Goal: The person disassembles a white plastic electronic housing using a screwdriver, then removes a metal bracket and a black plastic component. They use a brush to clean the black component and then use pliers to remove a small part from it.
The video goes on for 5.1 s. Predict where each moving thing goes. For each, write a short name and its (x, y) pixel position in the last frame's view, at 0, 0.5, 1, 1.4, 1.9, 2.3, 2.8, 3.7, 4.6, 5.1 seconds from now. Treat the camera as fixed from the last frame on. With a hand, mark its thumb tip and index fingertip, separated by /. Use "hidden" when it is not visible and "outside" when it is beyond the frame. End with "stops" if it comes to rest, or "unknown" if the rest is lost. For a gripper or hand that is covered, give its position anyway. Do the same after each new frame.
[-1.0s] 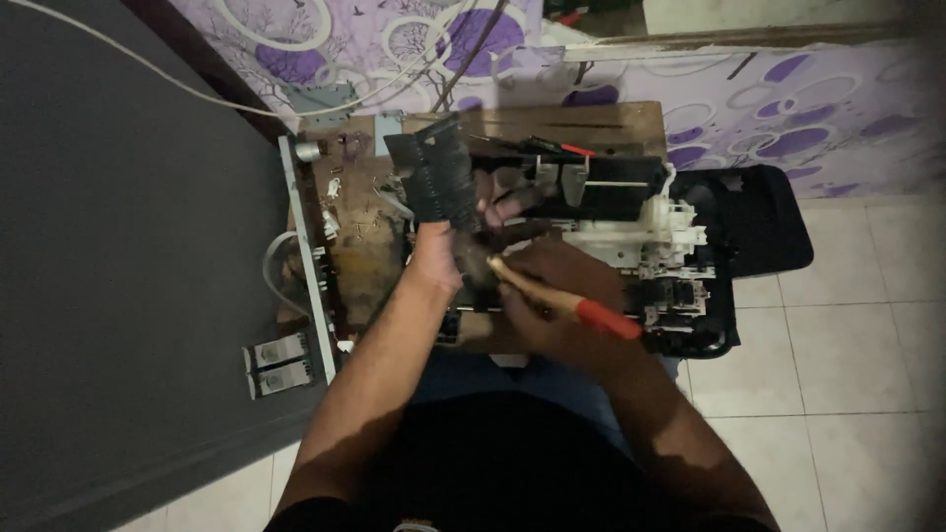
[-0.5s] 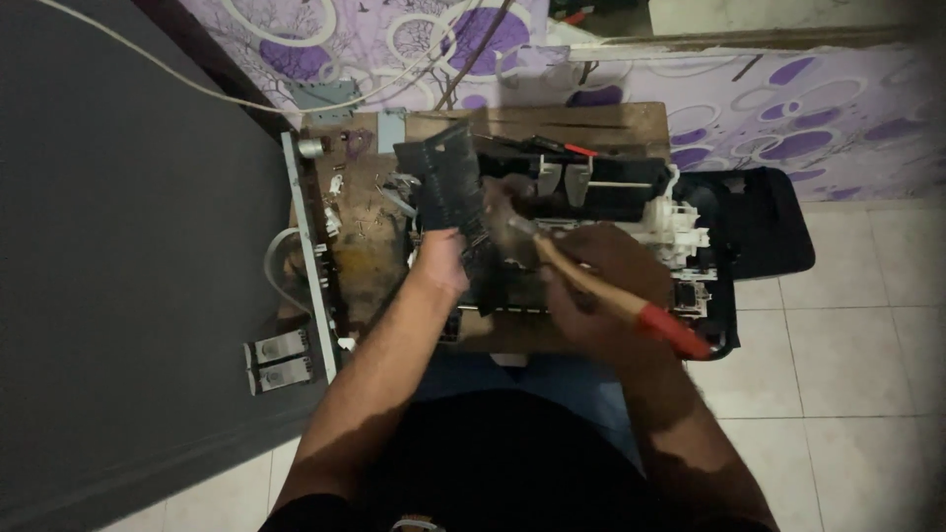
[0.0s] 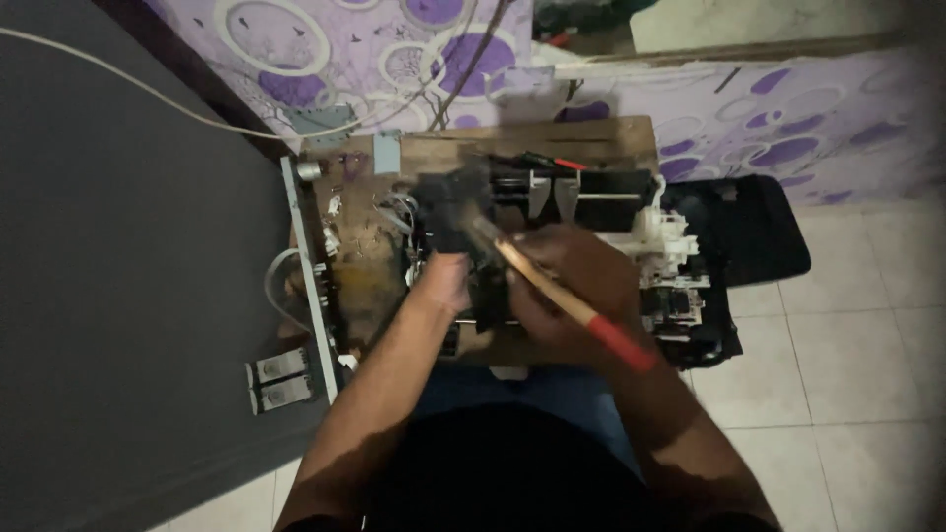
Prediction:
black plastic printer component: (458, 229) (477, 243) (467, 249) (438, 242) (423, 235) (399, 229) (352, 253) (372, 293) stops
wooden brush with red handle tip: (553, 291) (697, 277) (542, 267) (504, 269) (504, 269) (402, 265) stops
left hand: (485, 209)/(503, 217) (473, 211)/(481, 210) (445, 220)/(455, 229) (417, 215)/(424, 224) (395, 224)/(403, 229) (370, 246)/(380, 245) (322, 287)/(326, 243) (381, 300)/(390, 300) (389, 294)/(388, 283) (399, 298)/(393, 278)
right hand: (510, 277)/(512, 266) (620, 272)/(633, 250) (553, 295)/(551, 258) (525, 278)/(513, 257) (513, 283)/(517, 258) (445, 335)/(472, 272) (437, 330)/(443, 267) (426, 340)/(458, 308) (420, 298)/(435, 297) (418, 308)/(432, 304)

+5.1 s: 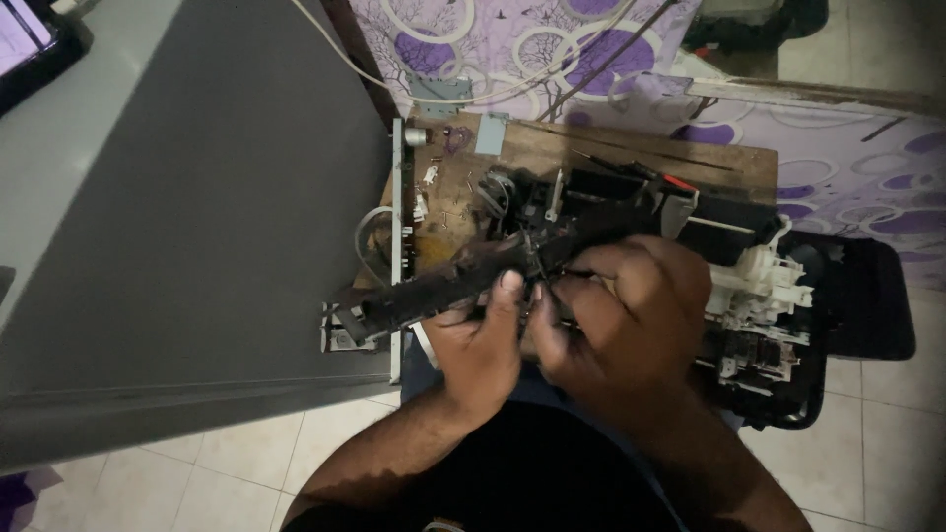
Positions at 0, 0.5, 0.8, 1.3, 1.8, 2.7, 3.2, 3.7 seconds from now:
left hand: (514, 278)/(512, 258) (512, 274)/(509, 254) (513, 271)/(525, 260) (516, 274)/(511, 266) (519, 282)/(491, 241) (527, 282)/(526, 256) (484, 283)/(496, 257) (491, 288)/(502, 267)

